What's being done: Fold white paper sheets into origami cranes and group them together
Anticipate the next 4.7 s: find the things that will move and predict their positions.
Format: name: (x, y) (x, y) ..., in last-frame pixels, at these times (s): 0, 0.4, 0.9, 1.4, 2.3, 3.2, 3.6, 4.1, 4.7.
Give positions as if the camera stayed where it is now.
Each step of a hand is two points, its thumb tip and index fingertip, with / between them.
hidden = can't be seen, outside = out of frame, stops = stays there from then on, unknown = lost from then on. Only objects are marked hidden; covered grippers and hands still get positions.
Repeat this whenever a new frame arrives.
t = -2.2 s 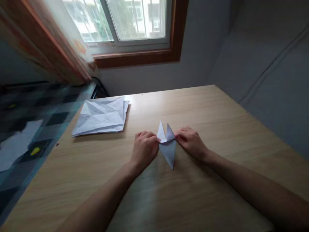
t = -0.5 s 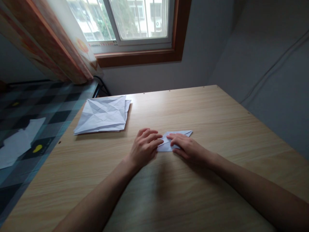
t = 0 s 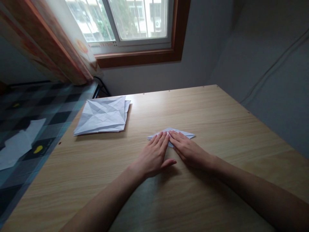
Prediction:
left hand: (176, 162)/(170, 136) (176, 168)/(175, 141) (175, 164)/(169, 138) (168, 148)/(164, 144) (163, 145)/(169, 144) (164, 147)/(168, 145) (166, 149)/(169, 146) stops
right hand: (175, 147)/(166, 138) (171, 151)/(167, 132) (175, 152)/(171, 130) (175, 146)/(176, 148) (174, 140)/(171, 132) (174, 135)/(171, 136) (173, 139)/(168, 141) (172, 140)/(171, 136) (171, 139)/(170, 133)

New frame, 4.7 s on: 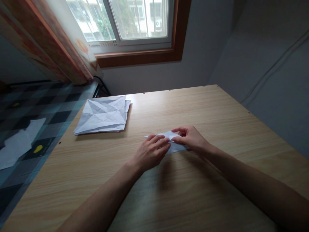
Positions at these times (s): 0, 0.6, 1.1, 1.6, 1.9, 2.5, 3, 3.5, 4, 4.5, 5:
white origami paper crane: (171, 141) (167, 135) (169, 138) (168, 139) (167, 139) (167, 137) (168, 136) (169, 137) (169, 140) (170, 143) (168, 138)
left hand: (167, 149)/(171, 146) (164, 147)/(165, 147) (169, 152)/(167, 145) (168, 151)/(167, 145) (167, 148)/(163, 148) (162, 144)/(167, 144) (167, 148)/(171, 142) (166, 148)/(170, 143) (167, 148)/(170, 143) (164, 145)/(167, 144) (164, 142)/(161, 141)
right hand: (172, 139)/(170, 133) (176, 136)/(173, 139) (174, 145)/(174, 149) (172, 150)/(175, 146) (171, 147)/(174, 147) (171, 141)/(167, 138) (171, 137)/(168, 131) (173, 136)/(167, 130) (173, 139)/(169, 141) (172, 140)/(168, 136) (172, 139)/(172, 137)

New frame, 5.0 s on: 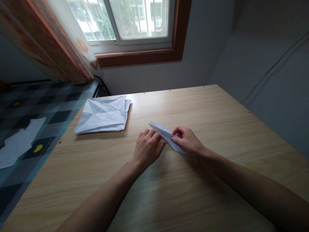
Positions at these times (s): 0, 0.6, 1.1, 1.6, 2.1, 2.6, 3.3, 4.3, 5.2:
white origami paper crane: (168, 138) (167, 141) (166, 141) (166, 138) (166, 136) (162, 136) (160, 133) (160, 141) (167, 142)
left hand: (164, 142)/(161, 141) (167, 139)/(158, 138) (166, 140)/(158, 137) (166, 138)/(157, 136) (165, 139)/(160, 141) (161, 135)/(162, 143) (164, 137)/(165, 145) (161, 136)/(160, 140) (164, 139)/(158, 135)
right hand: (172, 139)/(172, 137) (166, 139)/(168, 140) (166, 139)/(169, 138) (168, 139)/(174, 135) (167, 141)/(171, 138) (171, 143)/(163, 139) (170, 142)/(165, 134) (164, 142)/(167, 144) (168, 135)/(171, 139)

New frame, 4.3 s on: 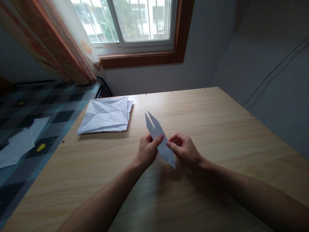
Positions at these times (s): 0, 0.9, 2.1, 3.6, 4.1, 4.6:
white origami paper crane: (163, 142) (169, 143) (171, 142) (165, 138) (164, 140) (168, 140)
left hand: (164, 136)/(163, 141) (167, 140)/(160, 136) (169, 141)/(167, 138) (164, 136)/(165, 137) (161, 136)/(156, 131) (166, 143)/(165, 138)
right hand: (166, 143)/(169, 144) (170, 136)/(173, 140) (177, 142)/(172, 136) (172, 142)/(164, 138) (170, 144)/(167, 138) (170, 143)/(169, 138)

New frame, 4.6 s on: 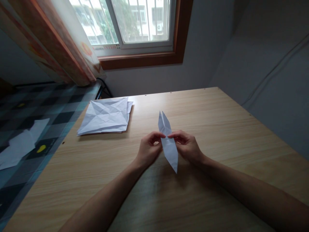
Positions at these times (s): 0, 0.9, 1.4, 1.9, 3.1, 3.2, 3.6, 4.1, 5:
white origami paper crane: (168, 140) (168, 133) (171, 132) (171, 134) (169, 134) (169, 135) (168, 139) (167, 143) (169, 146)
left hand: (166, 143)/(165, 139) (168, 141)/(161, 141) (170, 143)/(168, 138) (176, 150)/(170, 140) (171, 144)/(170, 141) (172, 145)/(169, 142) (167, 142)/(158, 132) (170, 146)/(168, 143) (172, 148)/(169, 146)
right hand: (170, 143)/(169, 138) (172, 139)/(175, 130) (171, 139)/(175, 134) (169, 147)/(174, 143) (172, 143)/(170, 138) (171, 145)/(170, 139) (170, 149)/(169, 140) (174, 144)/(174, 134) (177, 141)/(178, 142)

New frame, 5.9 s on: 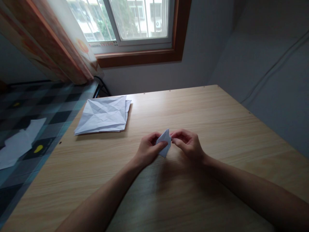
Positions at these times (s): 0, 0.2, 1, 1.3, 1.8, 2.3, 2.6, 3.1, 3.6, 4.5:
white origami paper crane: (165, 142) (165, 142) (167, 141) (168, 142) (168, 138) (168, 139) (169, 136) (169, 128) (168, 126) (173, 130)
left hand: (169, 143)/(165, 142) (169, 144)/(166, 144) (165, 137)/(168, 137) (166, 141)/(165, 136) (174, 150)/(167, 145) (165, 141)/(164, 144) (160, 136)/(159, 140) (150, 128)/(150, 133) (147, 125)/(146, 131) (154, 134)/(151, 135)
right hand: (172, 139)/(171, 139) (170, 140)/(173, 138) (174, 134)/(174, 135) (172, 139)/(173, 139) (172, 144)/(174, 144) (171, 142)/(173, 142) (178, 131)/(180, 132) (187, 120)/(189, 125) (187, 120)/(190, 124) (188, 121)/(193, 121)

